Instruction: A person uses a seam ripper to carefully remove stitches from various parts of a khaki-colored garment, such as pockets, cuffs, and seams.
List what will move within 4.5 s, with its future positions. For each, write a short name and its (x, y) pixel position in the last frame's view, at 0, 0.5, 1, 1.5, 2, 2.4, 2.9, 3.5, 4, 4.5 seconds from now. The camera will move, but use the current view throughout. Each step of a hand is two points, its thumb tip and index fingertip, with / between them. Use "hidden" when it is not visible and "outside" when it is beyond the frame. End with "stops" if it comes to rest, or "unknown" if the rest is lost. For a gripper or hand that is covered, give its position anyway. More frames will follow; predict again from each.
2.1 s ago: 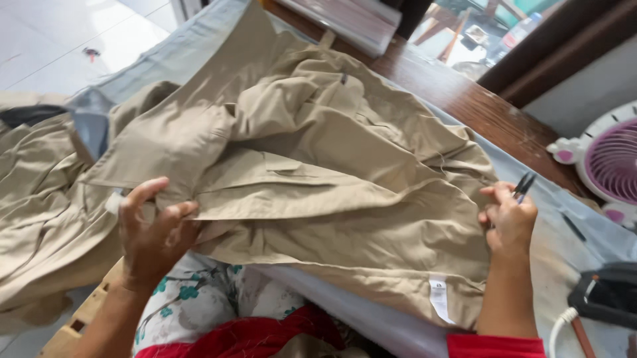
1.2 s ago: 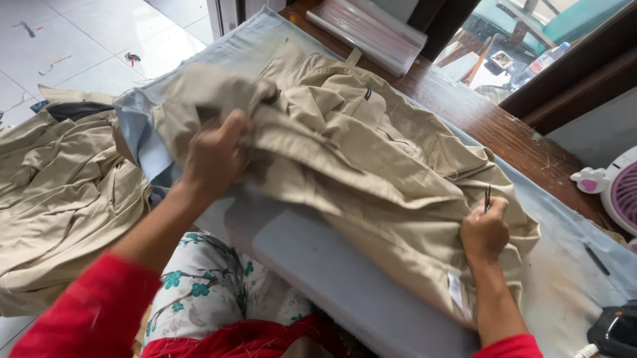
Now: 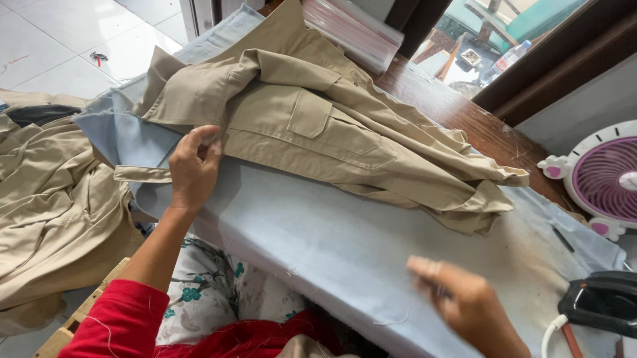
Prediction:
khaki shirt: (323, 124) (325, 125) (324, 143) (329, 164) (326, 163) (327, 162) (320, 162) (323, 146) stops
black thread snips: (438, 287) (476, 218) (508, 282) (434, 226) (395, 195) (316, 176) (331, 175) (313, 153) (289, 102) (334, 153)
left hand: (215, 144)/(214, 129) (214, 141)/(218, 116) (194, 168)/(202, 143) (291, 170)/(302, 160) (295, 189)/(289, 149) (275, 171)/(276, 166) (253, 164)/(252, 165) (269, 132)/(274, 110) (261, 128)/(268, 109) (255, 132)/(269, 146)
right hand: (421, 286)/(410, 270) (468, 219)/(479, 214) (498, 274)/(504, 270) (412, 210)/(410, 205) (394, 199)/(397, 191) (319, 183)/(316, 164) (322, 171)/(320, 165) (307, 151)/(303, 136) (285, 101)/(284, 100) (320, 146)/(308, 150)

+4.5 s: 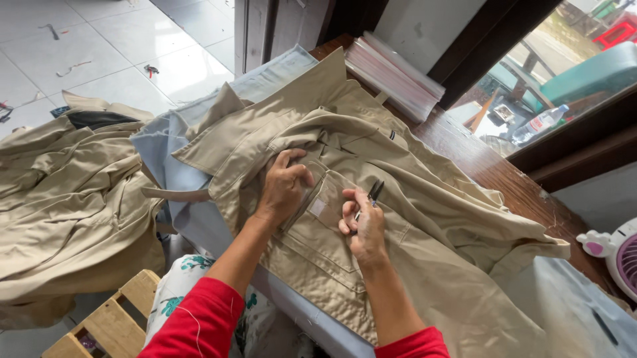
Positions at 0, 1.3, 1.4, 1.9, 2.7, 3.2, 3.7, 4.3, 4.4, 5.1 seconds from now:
khaki shirt: (360, 194) (370, 197) (369, 197) (370, 196) (365, 199) (364, 201) (360, 202) (361, 202) (361, 202) (361, 208)
black thread snips: (371, 198) (337, 188) (335, 187) (337, 189) (347, 184) (338, 199) (351, 187) (348, 189) (348, 189) (361, 194)
left hand: (298, 168)/(309, 183) (323, 176)/(322, 176) (322, 176)/(322, 177) (300, 160)/(304, 164) (311, 190)/(309, 198) (315, 183)/(315, 185) (303, 176)/(305, 179) (316, 186)/(309, 189) (314, 182)/(305, 186) (337, 212)/(335, 206)
right hand: (358, 189)/(344, 191) (337, 193)/(338, 177) (337, 192)/(336, 175) (339, 194)/(339, 177) (348, 187)/(347, 176) (334, 202)/(330, 187) (351, 188)/(345, 177) (350, 190)/(345, 181) (349, 190)/(344, 181) (365, 186)/(347, 186)

